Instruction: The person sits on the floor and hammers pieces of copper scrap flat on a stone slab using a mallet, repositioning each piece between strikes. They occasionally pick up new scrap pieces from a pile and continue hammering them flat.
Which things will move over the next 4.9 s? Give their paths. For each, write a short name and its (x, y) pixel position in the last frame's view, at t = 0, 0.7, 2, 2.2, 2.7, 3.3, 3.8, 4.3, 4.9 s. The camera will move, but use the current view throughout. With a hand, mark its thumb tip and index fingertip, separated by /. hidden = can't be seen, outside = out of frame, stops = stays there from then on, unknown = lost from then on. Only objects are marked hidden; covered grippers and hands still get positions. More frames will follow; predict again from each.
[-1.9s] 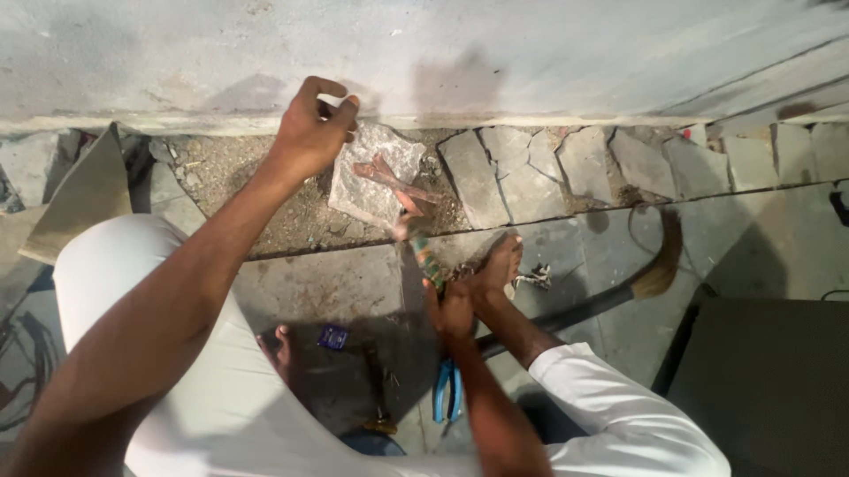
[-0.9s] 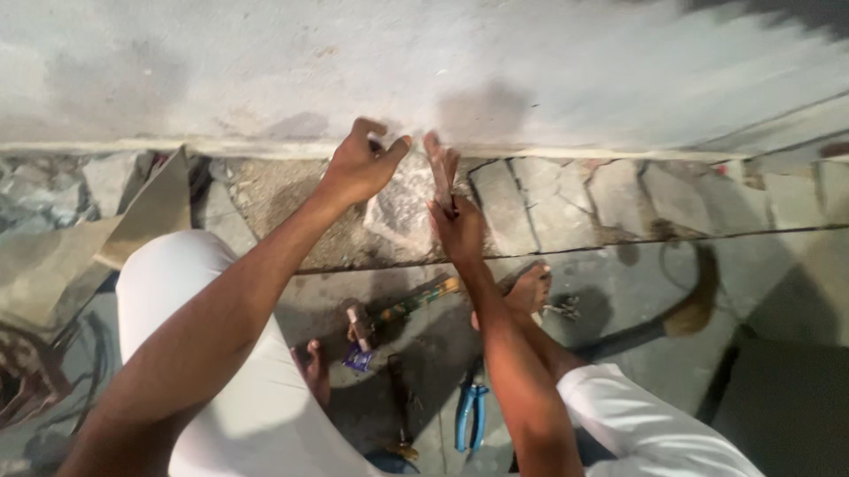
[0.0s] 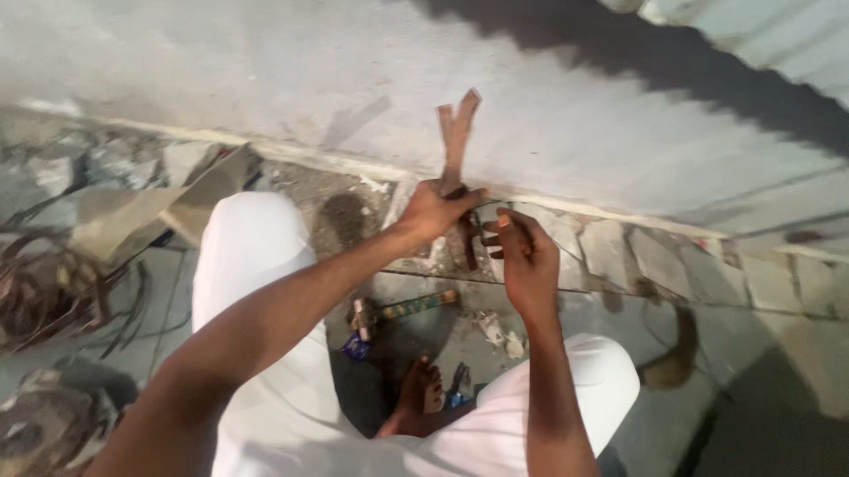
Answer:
forked flattened copper piece: (455, 170) (229, 122) (77, 356) stops
left hand: (481, 199)/(464, 215) (293, 113)/(252, 84) outside outside/(211, 471) outside outside outside outside outside
right hand: (505, 221)/(499, 210) (457, 145)/(429, 148) (495, 205)/(479, 210) (437, 224)/(427, 227) (420, 229)/(413, 225) (411, 230)/(409, 218) (401, 232)/(401, 213) (403, 241)/(401, 221) (377, 237)/(369, 223)

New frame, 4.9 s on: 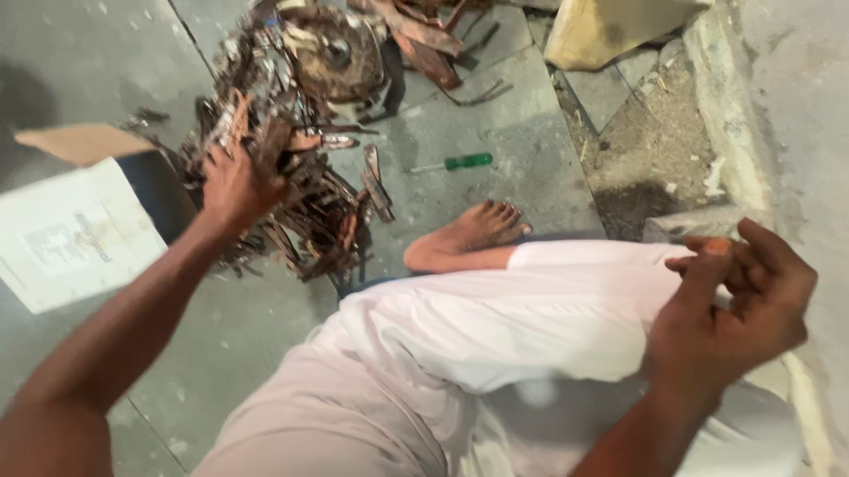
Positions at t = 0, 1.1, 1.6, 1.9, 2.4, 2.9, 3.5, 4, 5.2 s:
wide folded copper strip: (268, 148) (380, 192) (347, 163) (382, 179) (380, 172) (310, 152) (513, 200) (637, 264) (673, 220)
left hand: (277, 190)/(240, 149) (373, 245)/(357, 189) (352, 211)/(331, 166) (364, 236)/(363, 166) (365, 225)/(364, 180) (328, 191)/(321, 188) (472, 244)/(468, 193) (599, 270)/(590, 248) (629, 240)/(621, 219)
right hand: (722, 255)/(740, 236) (426, 162)/(445, 190) (420, 181)/(443, 162) (419, 164)/(437, 205) (412, 181)/(410, 210) (420, 185)/(422, 197) (790, 344)/(732, 312) (574, 329)/(574, 331) (631, 298)/(621, 296)

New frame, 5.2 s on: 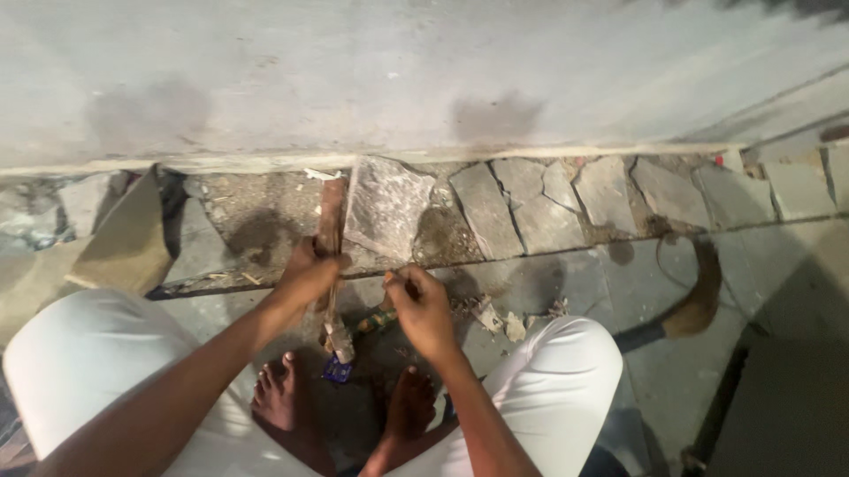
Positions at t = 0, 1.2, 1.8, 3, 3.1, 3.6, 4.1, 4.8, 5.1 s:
wide folded copper strip: (330, 232) (362, 250) (391, 208) (378, 198) (377, 197) (405, 208) (403, 275) (406, 343) (401, 333)
left hand: (348, 260)/(334, 255) (363, 276)/(360, 252) (371, 219)/(381, 188) (353, 224)/(348, 171) (347, 217)/(341, 177) (407, 225)/(398, 234) (398, 272)/(405, 286) (410, 356)/(407, 388) (404, 349)/(411, 356)
right hand: (388, 285)/(385, 292) (389, 308)/(396, 309) (393, 322)/(403, 322) (355, 321)/(372, 299) (346, 313)/(359, 293) (408, 240)/(421, 234) (419, 228)/(420, 238) (450, 228)/(441, 258) (404, 254)/(416, 264)

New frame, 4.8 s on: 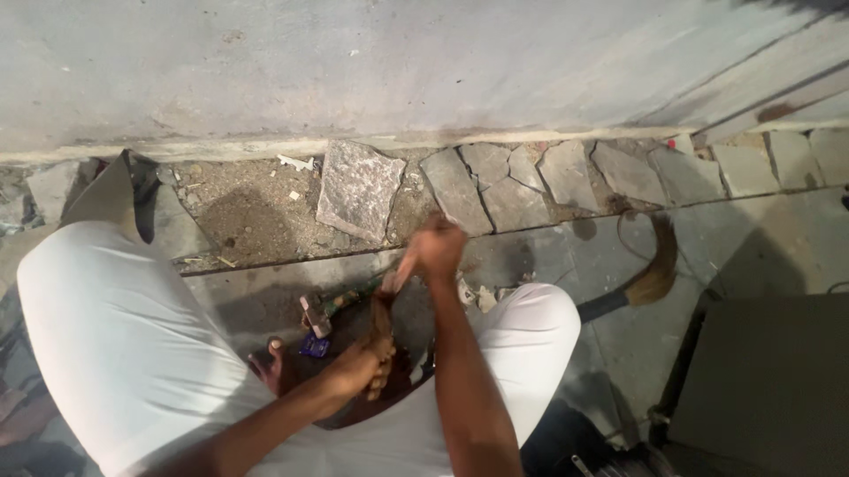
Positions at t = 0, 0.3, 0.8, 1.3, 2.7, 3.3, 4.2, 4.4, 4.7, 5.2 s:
wide folded copper strip: (382, 318) (377, 308) (380, 291) (382, 313) (388, 225) (370, 249) (384, 260) (374, 253) (373, 253) (372, 226)
left hand: (387, 330)/(385, 360) (381, 326)/(389, 333) (396, 289)/(389, 290) (406, 335)/(396, 343) (374, 263)/(373, 270) (363, 266)/(365, 257) (368, 232)/(358, 232) (386, 267)/(360, 263) (364, 261)/(357, 270) (355, 239)/(347, 238)
right hand: (420, 207)/(414, 236) (376, 231)/(389, 240) (441, 214)/(430, 237) (488, 204)/(488, 227) (429, 253)/(421, 261) (389, 257)/(384, 274) (397, 232)/(362, 248) (409, 225)/(376, 240) (405, 231)/(373, 241) (371, 243)/(375, 245)

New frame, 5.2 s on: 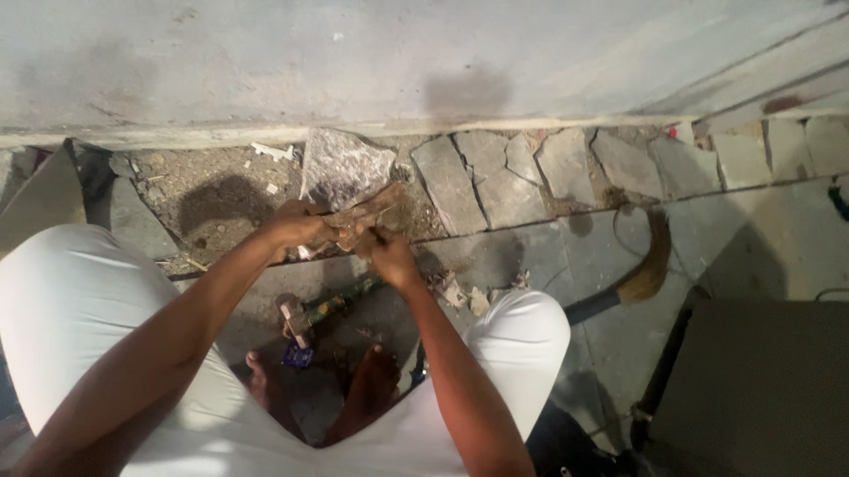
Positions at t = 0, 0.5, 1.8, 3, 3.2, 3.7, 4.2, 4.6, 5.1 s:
green-handled hammer: (332, 306) (332, 306) (395, 213) (517, 191) (382, 210) (531, 201) (439, 188) (444, 206) (542, 148)
wide folded copper strip: (358, 220) (339, 184) (349, 190) stops
left hand: (339, 235)/(331, 232) (323, 185)/(306, 153) (342, 197)/(334, 163) stops
right hand: (357, 238)/(361, 239) (366, 309)/(369, 279) (386, 225)/(377, 244) (473, 200)/(447, 199) (378, 203)/(366, 231) (480, 210)/(447, 193) (431, 201)/(406, 226) (416, 190)/(403, 202) (487, 187)/(462, 180)

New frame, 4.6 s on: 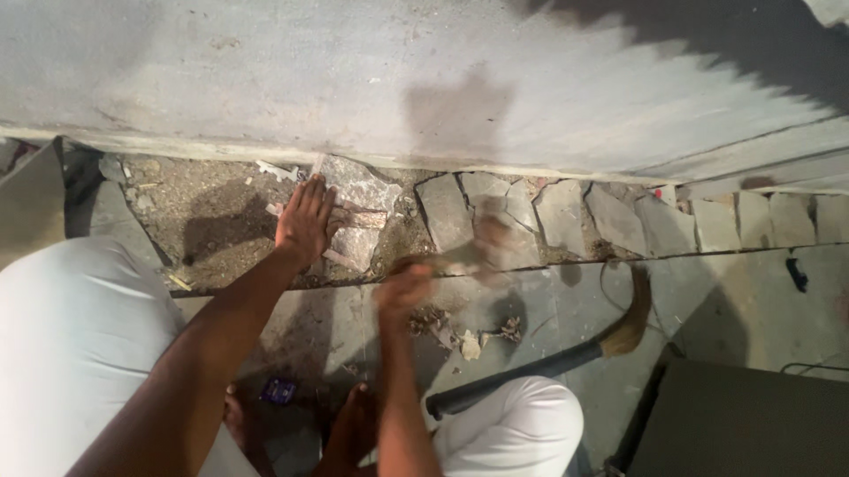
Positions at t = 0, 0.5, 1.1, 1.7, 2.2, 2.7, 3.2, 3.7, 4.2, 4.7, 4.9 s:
green-handled hammer: (458, 258) (570, 225) (448, 240) (381, 258) (683, 271) (413, 256) (692, 341) (423, 228) (518, 257) (463, 240) (705, 226)
right hand: (427, 234)/(409, 242) (501, 242)/(475, 232) (432, 250)/(408, 275) (367, 264)/(351, 294) (564, 275)/(533, 222) (400, 275)/(390, 304) (575, 306)/(570, 239) (410, 264)/(408, 286) (456, 262)/(435, 260) (426, 265)/(420, 280) (582, 263)/(574, 261)

